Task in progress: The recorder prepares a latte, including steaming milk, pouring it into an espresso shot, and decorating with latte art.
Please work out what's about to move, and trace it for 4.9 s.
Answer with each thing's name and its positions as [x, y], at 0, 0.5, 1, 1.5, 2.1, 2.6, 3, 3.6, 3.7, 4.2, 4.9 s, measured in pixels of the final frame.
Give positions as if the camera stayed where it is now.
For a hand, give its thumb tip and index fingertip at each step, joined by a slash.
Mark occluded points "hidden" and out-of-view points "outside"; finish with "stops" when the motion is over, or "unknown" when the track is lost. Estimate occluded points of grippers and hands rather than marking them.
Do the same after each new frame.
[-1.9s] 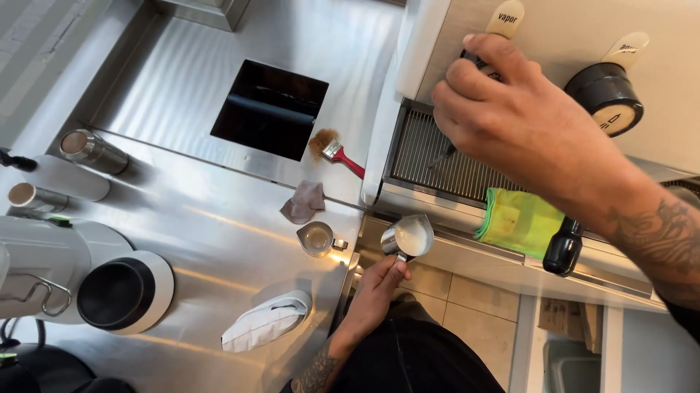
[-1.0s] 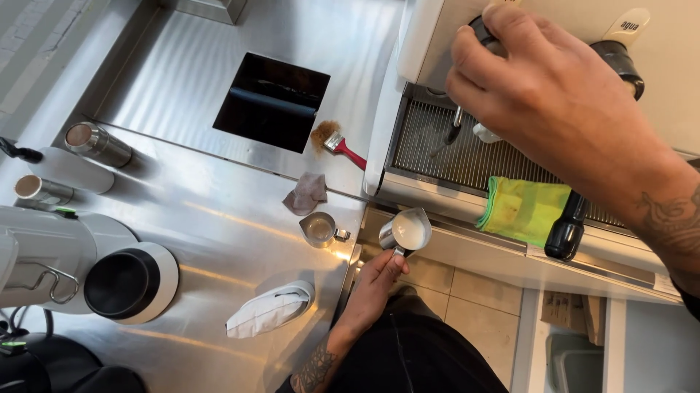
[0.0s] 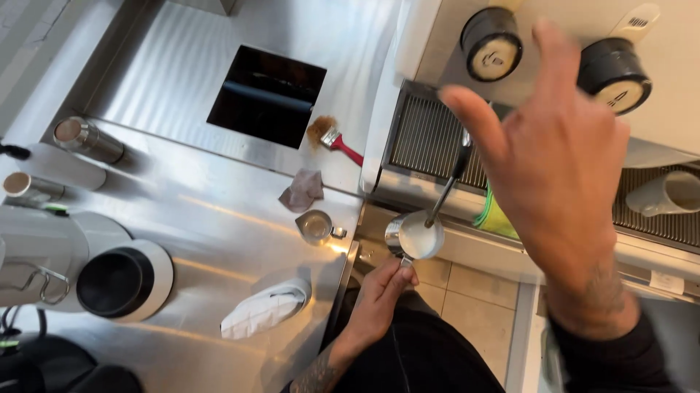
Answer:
steel milk pitcher: [416, 235] [421, 238] [419, 241] [422, 235] [423, 240] [425, 244] stops
black steam knob: [491, 45] [485, 55] [478, 55] [487, 54] [499, 70] stops
right hand: [443, 112]/[498, 88] [461, 91]/[493, 24] [490, 103]/[483, 29] [510, 99]/[477, 44] [461, 198]/[418, 209] [451, 203]/[409, 218] [450, 205]/[407, 219] [447, 206]/[407, 219] [449, 205]/[405, 221] [436, 207]/[407, 219] [439, 207]/[406, 220]

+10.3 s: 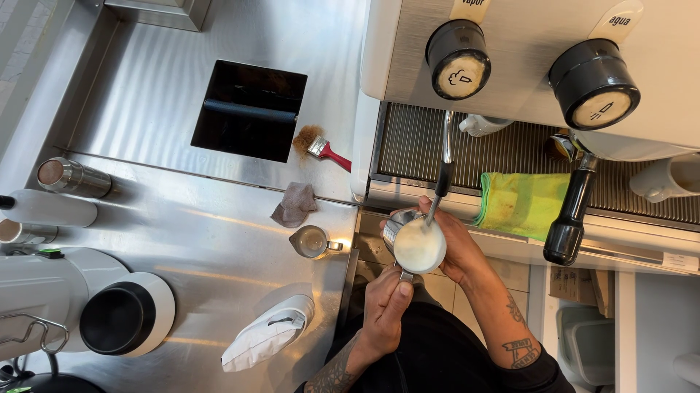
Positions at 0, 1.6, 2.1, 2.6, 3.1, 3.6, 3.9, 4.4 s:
right hand: [425, 196]/[396, 216] [429, 194]/[401, 214] [430, 194]/[404, 213] [431, 194]/[404, 212] [437, 192]/[406, 212] [472, 89]/[431, 50] [469, 94]/[432, 55] unknown

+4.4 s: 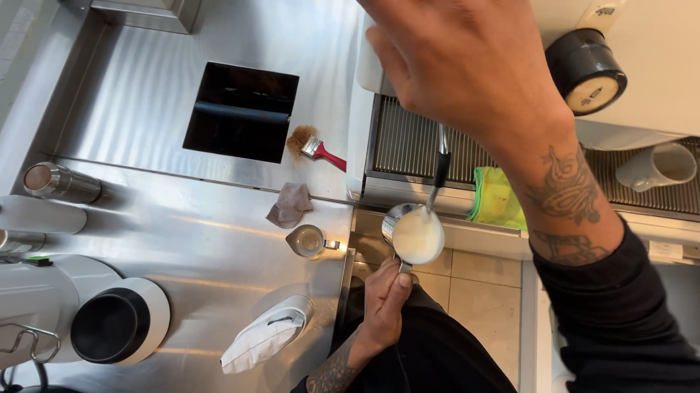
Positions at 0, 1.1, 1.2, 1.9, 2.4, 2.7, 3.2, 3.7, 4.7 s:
steel milk pitcher: [415, 234] [409, 245] [407, 253] [322, 283] [354, 277] [369, 273] [407, 253] [422, 274] [486, 278]
steam wand: [442, 168] [442, 168] [442, 168] [442, 165] [434, 144] [445, 114] stops
green cloth: [495, 199] [497, 205] [458, 218] [425, 260] [414, 175] [414, 134] stops
left hand: [405, 272]/[405, 285] [400, 283]/[399, 302] [396, 287]/[395, 306] [317, 318]/[328, 331] [343, 312]/[351, 331] [362, 308]/[366, 327] [414, 298]/[416, 308] [438, 300]/[407, 231] [473, 165]/[462, 142]

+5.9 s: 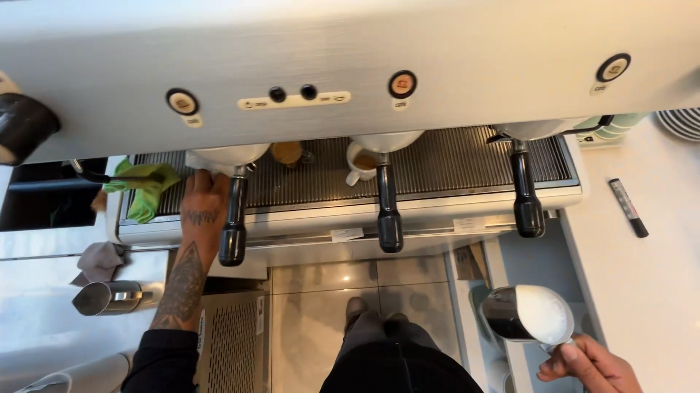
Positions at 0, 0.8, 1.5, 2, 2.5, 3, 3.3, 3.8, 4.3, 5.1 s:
steel milk pitcher: [528, 314] [600, 273] [588, 245] [588, 246] [594, 248] [629, 269] [635, 272] [638, 272] stops
small white cup: [200, 160] [171, 272] [444, 289] [546, 286] [571, 274] [591, 253] [599, 253] [606, 250] stops
left hand: [226, 185]/[224, 180] [176, 301]/[191, 309] [414, 315]/[425, 318] [507, 305]/[512, 319] [532, 294]/[535, 304] [557, 268]/[558, 279] [566, 266]/[563, 276] [576, 264]/[562, 271] [575, 263]/[560, 269] [568, 262]/[555, 271]
right hand: [568, 346]/[559, 356] [627, 304]/[611, 314] [609, 268]/[594, 280] [602, 268]/[597, 283] [613, 269]/[604, 282] [662, 289]/[657, 294] [667, 293]/[669, 293] [671, 292]/[676, 293] stops

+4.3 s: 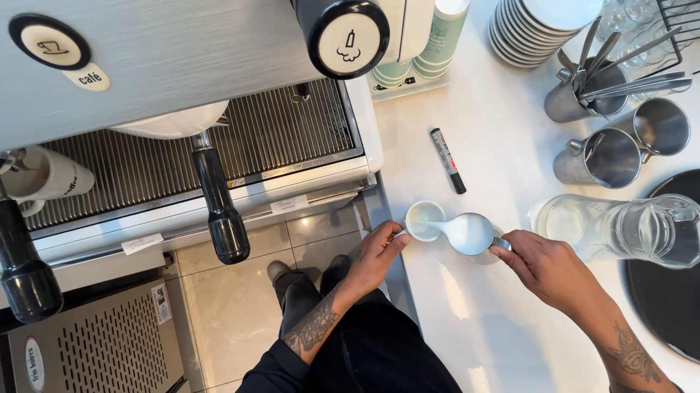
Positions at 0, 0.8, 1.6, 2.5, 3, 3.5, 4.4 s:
steel milk pitcher: [470, 234] [472, 234] [473, 232] [471, 233] [472, 232] [488, 230] hidden
small white cup: [424, 221] [426, 221] [427, 220] [425, 220] [426, 221] [440, 226] [440, 226]
left hand: [408, 236]/[403, 240] [404, 234]/[400, 242] [405, 233]/[407, 239] [405, 232]/[404, 244] [407, 232]/[404, 245] [352, 241]/[351, 237] [67, 189]/outside
right hand: [496, 252]/[501, 247] [494, 251]/[505, 249] [489, 249]/[504, 247] [487, 251]/[503, 248] [488, 251]/[504, 248] [511, 246]/[513, 261] [485, 240]/[489, 229]

